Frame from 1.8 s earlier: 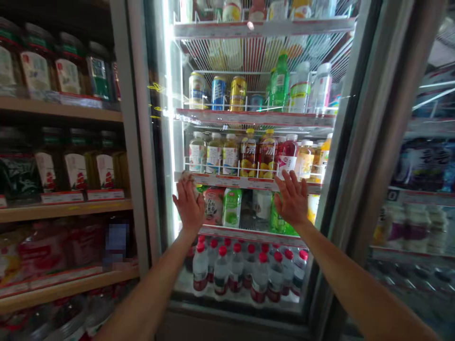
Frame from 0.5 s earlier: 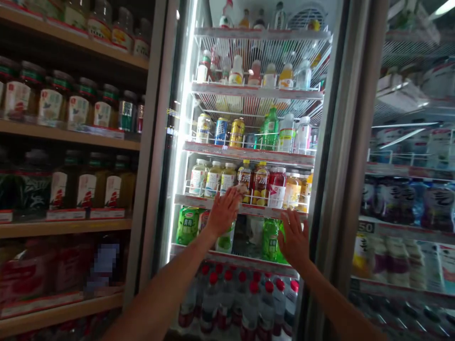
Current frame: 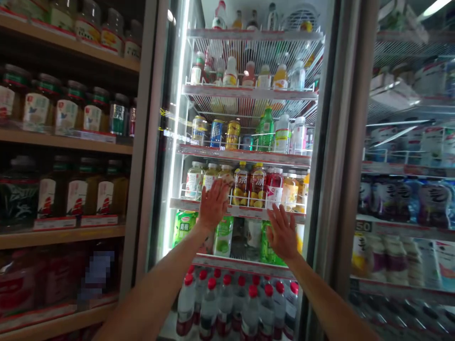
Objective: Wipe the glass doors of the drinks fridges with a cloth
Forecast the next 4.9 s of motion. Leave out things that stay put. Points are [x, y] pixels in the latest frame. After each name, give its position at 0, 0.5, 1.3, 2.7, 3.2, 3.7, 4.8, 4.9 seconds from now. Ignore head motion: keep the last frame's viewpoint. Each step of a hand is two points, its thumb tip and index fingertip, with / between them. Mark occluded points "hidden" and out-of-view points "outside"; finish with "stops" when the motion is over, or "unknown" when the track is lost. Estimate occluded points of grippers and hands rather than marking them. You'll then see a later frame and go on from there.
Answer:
small beige cloth: [225, 183] [232, 191] [213, 180] [219, 180] [233, 182] [288, 188] [307, 195] [300, 196]
left hand: [226, 200]/[227, 185] [228, 204]/[232, 190] [218, 195]/[218, 180] [224, 195]/[225, 179] [229, 206]/[218, 184] [229, 211]/[216, 187] stops
right hand: [269, 225]/[268, 209] [264, 216]/[263, 198] [265, 215]/[263, 196] [266, 216]/[263, 198] [227, 199]/[222, 185] [277, 196]/[278, 184] [298, 203]/[297, 190] [294, 205]/[293, 191]

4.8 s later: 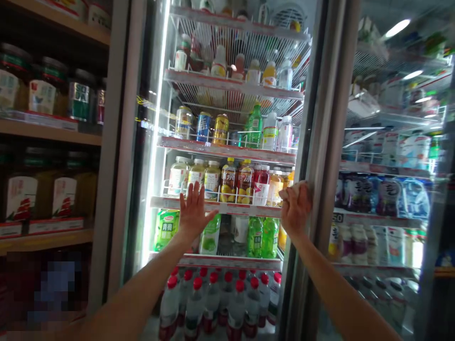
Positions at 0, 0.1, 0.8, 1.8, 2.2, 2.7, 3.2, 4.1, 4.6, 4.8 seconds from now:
small beige cloth: [292, 191] [286, 192] [251, 201] [253, 208] [271, 212] [266, 215] [277, 228] [288, 238] [256, 241] [259, 238]
left hand: [218, 208]/[203, 185] [218, 208]/[203, 185] [217, 211]/[204, 189] [216, 215]/[204, 193] [216, 218]/[205, 198] [214, 232]/[206, 211] [215, 234]/[206, 212] [212, 247]/[208, 226] [210, 252]/[208, 230] [210, 253]/[207, 231]
right hand: [283, 199]/[283, 187] [280, 200]/[279, 187] [251, 216]/[245, 206] [250, 223]/[246, 210] [265, 226]/[263, 213] [261, 230]/[258, 217] [271, 243]/[266, 229] [281, 249]/[278, 234] [256, 259]/[247, 245] [257, 256]/[250, 242]

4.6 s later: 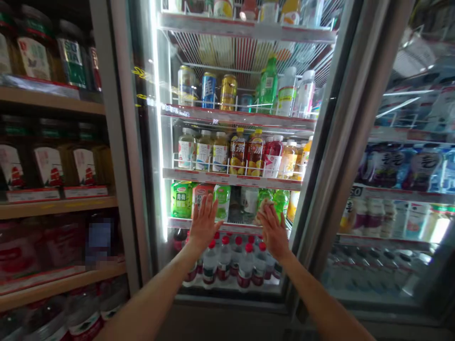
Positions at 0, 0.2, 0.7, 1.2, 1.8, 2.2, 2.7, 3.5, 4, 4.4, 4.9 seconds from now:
small beige cloth: [264, 210] [268, 208] [261, 208] [269, 210] [247, 215] [234, 213] [192, 216] [220, 218] [259, 215] [261, 217] [293, 208]
left hand: [220, 218]/[217, 199] [221, 219]/[217, 200] [220, 223]/[218, 202] [214, 234]/[217, 212] [197, 241]/[201, 221] [171, 235]/[170, 216] [155, 234]/[155, 214] [166, 237]/[168, 217] [196, 238]/[199, 218] [211, 238]/[216, 217] [221, 238]/[227, 219]
right hand: [264, 226]/[256, 213] [264, 223]/[258, 211] [260, 222]/[253, 210] [266, 227]/[259, 213] [249, 229]/[242, 218] [232, 229]/[223, 218] [192, 233]/[182, 222] [218, 233]/[208, 221] [255, 229]/[248, 214] [263, 228]/[254, 216] [291, 223]/[286, 208]

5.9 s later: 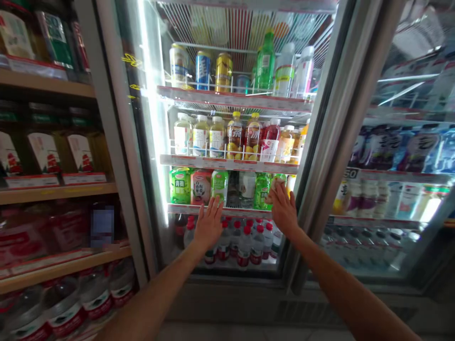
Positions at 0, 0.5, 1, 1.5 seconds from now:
small beige cloth: [275, 190] [268, 184] [275, 185] [283, 186]
left hand: [219, 222]/[223, 202] [216, 215]/[218, 195] stops
right hand: [274, 205]/[268, 190] [267, 198]/[262, 183] [271, 197]/[269, 183] [280, 198]/[277, 183]

